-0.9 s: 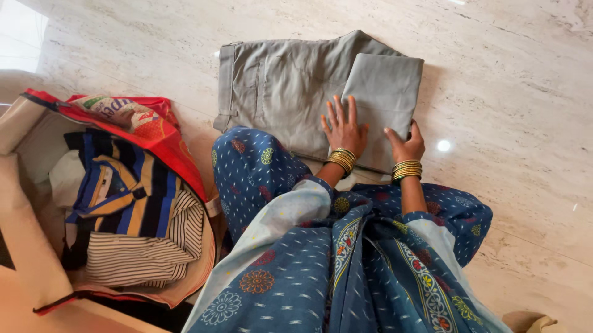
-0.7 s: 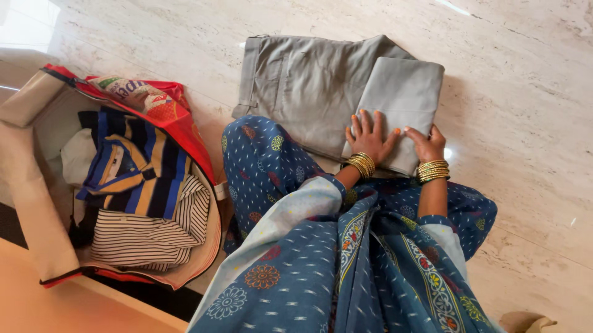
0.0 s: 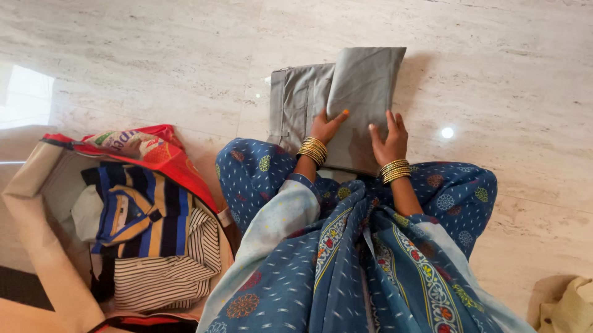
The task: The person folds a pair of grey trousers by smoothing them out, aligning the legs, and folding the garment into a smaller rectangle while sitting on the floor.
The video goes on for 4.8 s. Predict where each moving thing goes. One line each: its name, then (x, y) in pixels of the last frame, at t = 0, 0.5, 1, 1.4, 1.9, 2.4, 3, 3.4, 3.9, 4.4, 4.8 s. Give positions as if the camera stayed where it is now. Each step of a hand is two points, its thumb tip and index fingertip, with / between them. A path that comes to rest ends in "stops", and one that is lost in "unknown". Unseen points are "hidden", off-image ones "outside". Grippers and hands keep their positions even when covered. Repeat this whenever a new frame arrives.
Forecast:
grey trousers: (345, 104) (344, 107) (362, 115) (345, 105) (351, 97) (341, 98) (347, 112) (358, 115) (381, 98) (379, 111) (376, 116)
left hand: (346, 114)/(335, 109) (340, 120)/(334, 113) (358, 132)/(352, 123) (303, 107)/(321, 115) (344, 119)/(346, 114) (321, 127)/(313, 132) (346, 94)/(337, 88) (334, 97)/(307, 79) (343, 93)/(329, 68) (373, 101)/(364, 75) (356, 104)/(343, 80)
right hand: (370, 127)/(387, 111) (372, 135)/(389, 124) (386, 135)/(397, 119) (327, 138)/(342, 110) (348, 136)/(360, 114) (334, 150)/(358, 124) (388, 86)/(414, 70) (350, 122)/(369, 96) (392, 96)/(413, 78) (380, 99)/(401, 74) (388, 110)/(414, 89)

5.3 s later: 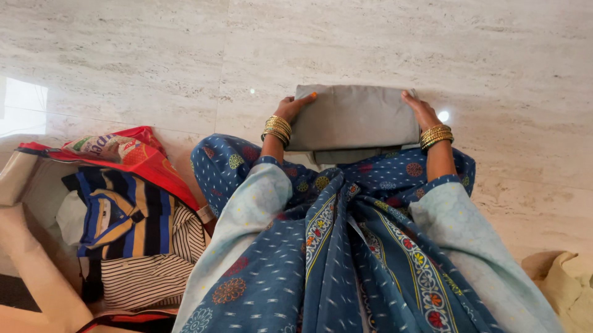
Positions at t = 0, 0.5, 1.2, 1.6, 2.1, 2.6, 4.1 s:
grey trousers: (354, 118) (378, 65) (357, 88) (353, 91) (352, 90) (347, 100) (370, 79)
left hand: (313, 96)/(300, 103) (310, 73)/(306, 46) (352, 85)/(344, 60) (343, 88)/(332, 64) (356, 87)/(352, 58) (348, 98)/(345, 73) (346, 84)/(328, 66)
right hand: (402, 94)/(410, 99) (423, 85)/(439, 61) (364, 92)/(382, 63) (370, 95)/(397, 71) (360, 87)/(377, 58) (353, 103)/(374, 76) (357, 86)/(379, 55)

